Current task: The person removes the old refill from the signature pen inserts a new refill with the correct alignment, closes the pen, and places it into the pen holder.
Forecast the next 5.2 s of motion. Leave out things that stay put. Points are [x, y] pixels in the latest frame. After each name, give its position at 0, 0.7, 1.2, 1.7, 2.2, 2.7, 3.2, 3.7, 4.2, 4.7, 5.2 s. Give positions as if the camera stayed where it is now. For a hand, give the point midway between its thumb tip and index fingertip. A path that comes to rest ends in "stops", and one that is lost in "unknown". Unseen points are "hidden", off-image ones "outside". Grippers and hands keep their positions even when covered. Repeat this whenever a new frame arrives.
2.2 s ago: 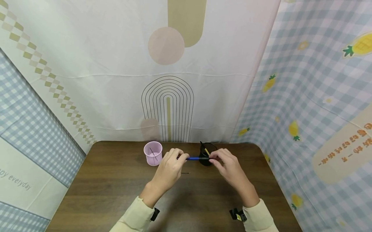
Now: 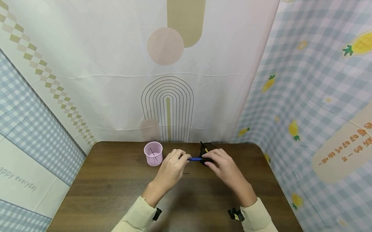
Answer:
blue pen barrel: [194, 159] [195, 161] [196, 159] [202, 153] [208, 148] [212, 145] [215, 146] [212, 148] [210, 151] [209, 153] hidden
black pen tip section with refill: [206, 160] [206, 161] [208, 158] [216, 154] [221, 148] [224, 144] [224, 143] hidden hidden hidden hidden
left hand: [191, 158] [193, 160] [194, 158] [189, 157] [188, 160] [187, 164] [186, 169] stops
right hand: [205, 161] [203, 162] [206, 159] [216, 154] [221, 149] [222, 145] [223, 143] [221, 144] [217, 147] [213, 148] [213, 150]

